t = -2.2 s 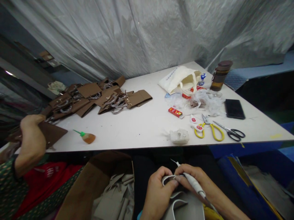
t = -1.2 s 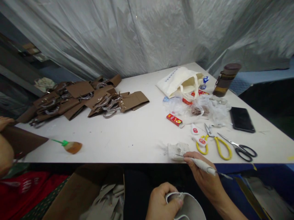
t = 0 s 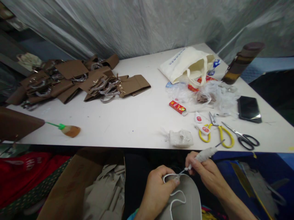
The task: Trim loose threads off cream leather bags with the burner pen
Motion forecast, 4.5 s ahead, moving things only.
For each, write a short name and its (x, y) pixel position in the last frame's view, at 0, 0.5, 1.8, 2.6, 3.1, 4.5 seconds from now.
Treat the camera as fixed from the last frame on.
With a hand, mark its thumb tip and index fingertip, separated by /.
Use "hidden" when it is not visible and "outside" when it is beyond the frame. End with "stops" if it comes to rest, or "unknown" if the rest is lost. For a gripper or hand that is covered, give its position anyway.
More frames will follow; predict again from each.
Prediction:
cream leather bag: (185, 199) (188, 203) (188, 206) (181, 215) outside outside
white burner pen: (204, 156) (203, 159) (193, 156) (186, 189) (186, 200) (186, 203)
left hand: (176, 183)/(177, 180) (178, 185)/(181, 183) (175, 186)/(179, 189) (171, 186)/(174, 190) (173, 196)/(176, 200) (171, 201)/(168, 198)
right hand: (189, 157)/(188, 169) (189, 161)/(188, 173) (182, 158)/(183, 172) (171, 191)/(173, 184) (172, 203)/(175, 195) (177, 198)/(173, 199)

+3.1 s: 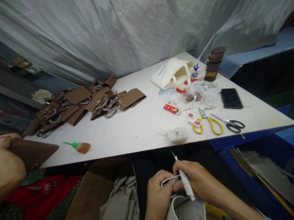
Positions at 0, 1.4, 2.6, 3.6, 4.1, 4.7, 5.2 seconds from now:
cream leather bag: (185, 207) (185, 211) (186, 212) (186, 203) (185, 180) (182, 178) (183, 187)
white burner pen: (186, 182) (186, 185) (189, 186) (199, 176) (202, 139) (187, 143) (196, 137)
left hand: (175, 180)/(178, 184) (173, 185)/(170, 183) (174, 185)/(171, 187) (175, 183)/(177, 185) (173, 173)/(175, 176) stops
right hand: (175, 187)/(176, 180) (179, 182)/(175, 184) (179, 184)/(176, 187) (183, 168)/(174, 162) (187, 138)/(187, 139) (177, 139)/(177, 140) (183, 139)/(182, 146)

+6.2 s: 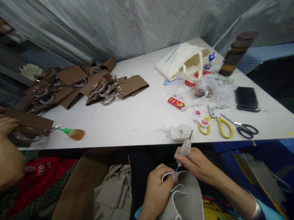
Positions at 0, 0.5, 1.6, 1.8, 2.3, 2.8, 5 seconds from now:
cream leather bag: (186, 197) (188, 201) (182, 210) (182, 212) (187, 216) (188, 217) (162, 213)
white burner pen: (185, 149) (174, 155) (185, 184) (188, 184) (188, 186) (190, 186) (175, 180)
left hand: (175, 176)/(178, 179) (176, 179)/(180, 179) (171, 179)/(168, 179) (172, 181)/(169, 183) (174, 185)/(174, 187) (174, 189)/(175, 187) unknown
right hand: (175, 155)/(180, 166) (167, 162)/(178, 169) (171, 181)/(172, 177) (175, 180)/(174, 181) (181, 185)/(177, 185) (183, 184)/(179, 186) (166, 175)/(167, 179)

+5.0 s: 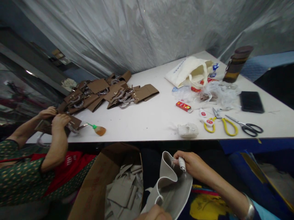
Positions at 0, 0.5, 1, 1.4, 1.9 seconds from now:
cream leather bag: (171, 188) (172, 189) (172, 190) (173, 191) (178, 190)
white burner pen: (182, 164) (196, 159) (209, 170) (191, 174) (196, 177)
right hand: (175, 160)/(175, 164) (182, 157)/(183, 165) (189, 161)/(187, 166) (177, 181)/(177, 167) (180, 173)/(181, 173)

